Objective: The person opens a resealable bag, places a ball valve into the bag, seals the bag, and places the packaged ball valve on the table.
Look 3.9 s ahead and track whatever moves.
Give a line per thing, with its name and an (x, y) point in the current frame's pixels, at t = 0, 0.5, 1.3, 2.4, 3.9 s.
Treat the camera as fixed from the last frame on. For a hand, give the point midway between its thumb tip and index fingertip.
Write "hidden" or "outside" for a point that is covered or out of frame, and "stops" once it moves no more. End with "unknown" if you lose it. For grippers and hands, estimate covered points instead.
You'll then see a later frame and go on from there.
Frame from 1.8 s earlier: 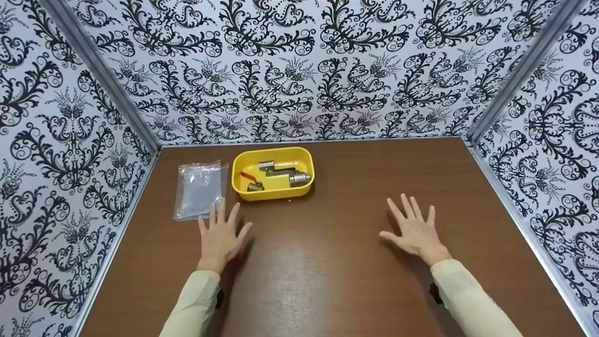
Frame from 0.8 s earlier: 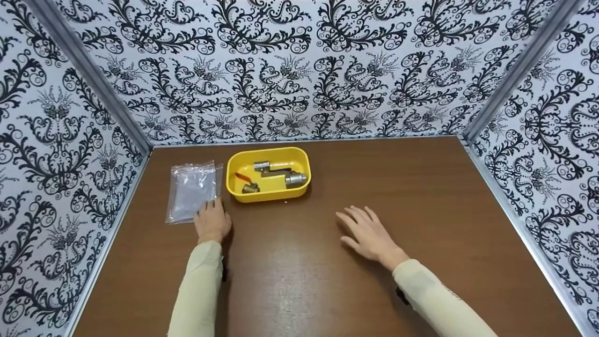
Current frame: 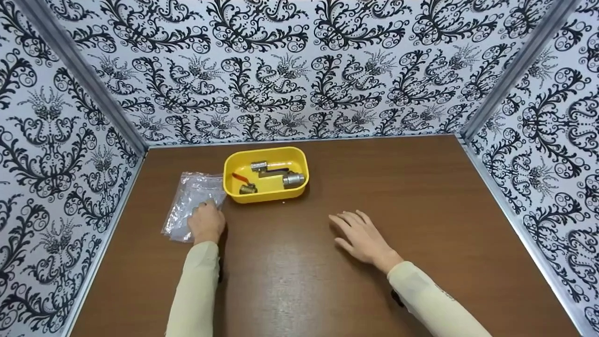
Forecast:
clear resealable bag: (194, 207) (196, 216) (251, 211) (299, 216) (297, 220)
left hand: (215, 211) (209, 214) (259, 215) (318, 232) (320, 236)
right hand: (334, 230) (334, 230) (319, 237) (321, 232) (321, 240)

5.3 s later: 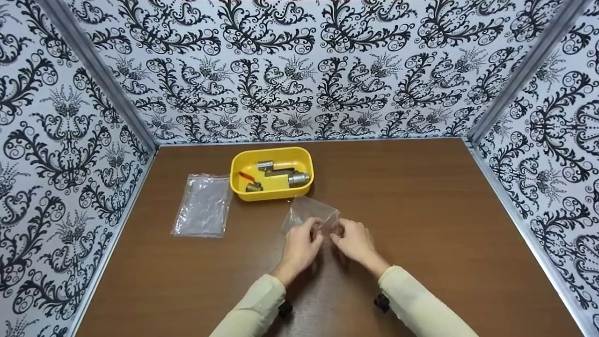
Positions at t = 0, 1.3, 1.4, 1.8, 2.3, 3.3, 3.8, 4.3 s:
clear resealable bag: (310, 218) (320, 229) (321, 230) (316, 229) (300, 229) (275, 232) stops
yellow plastic tray: (272, 174) (272, 174) (272, 174) (272, 174) (272, 174) (272, 174) (276, 177) (290, 178)
left hand: (323, 230) (316, 223) (316, 224) (309, 221) (297, 217) (276, 219) stops
right hand: (333, 236) (332, 224) (331, 223) (327, 222) (325, 203) (267, 195) (280, 202) (292, 199)

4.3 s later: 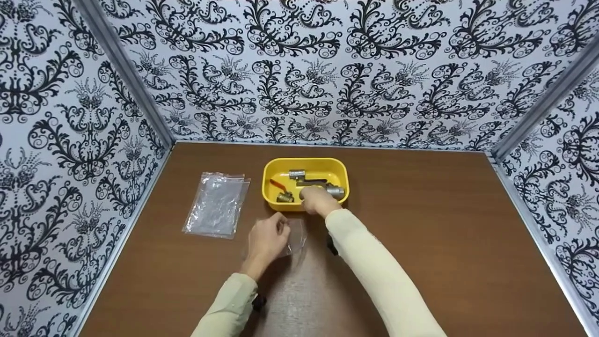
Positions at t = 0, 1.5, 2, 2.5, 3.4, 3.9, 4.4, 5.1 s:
clear resealable bag: (284, 240) (280, 238) (282, 239) (289, 241) (297, 236) (306, 239) (301, 240) (310, 241)
brass ball valve with red handle: (284, 194) (294, 190) (298, 188) (316, 187) (353, 238) (348, 247) (340, 245) (340, 249)
left hand: (288, 227) (287, 227) (288, 227) (296, 227) (308, 224) (320, 230) (321, 230) (325, 229)
right hand: (305, 205) (298, 197) (301, 195) (319, 188) (351, 232) (340, 241) (332, 237) (328, 244)

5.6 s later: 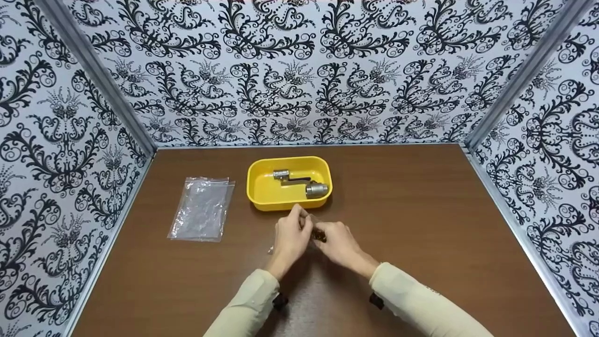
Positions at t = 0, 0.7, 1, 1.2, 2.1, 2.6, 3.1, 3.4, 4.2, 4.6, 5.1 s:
clear resealable bag: (299, 238) (304, 235) (307, 235) (310, 236) (335, 253) (337, 243) (332, 238) (329, 232) (315, 238) stops
brass ball valve with red handle: (317, 234) (314, 240) (312, 241) (315, 241) (329, 254) (327, 250) (322, 240) (323, 235) (315, 245) stops
left hand: (311, 220) (306, 211) (306, 211) (305, 211) (310, 231) (309, 233) (313, 227) (314, 224) stops
right hand: (314, 239) (314, 233) (314, 235) (317, 231) (335, 230) (344, 222) (349, 224) (350, 219) (325, 225) (319, 227) (319, 225)

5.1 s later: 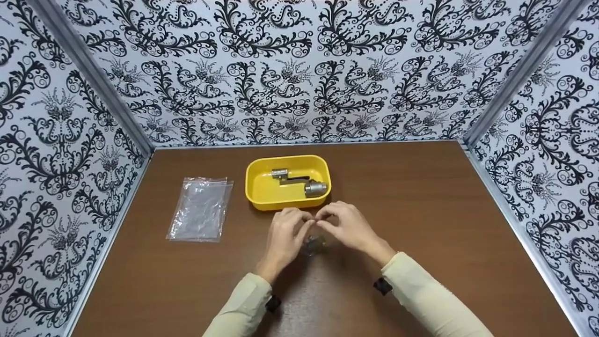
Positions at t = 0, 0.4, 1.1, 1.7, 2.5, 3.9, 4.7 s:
right hand: (318, 224) (319, 225) (320, 226) (320, 226) (323, 227) (328, 228) (330, 229)

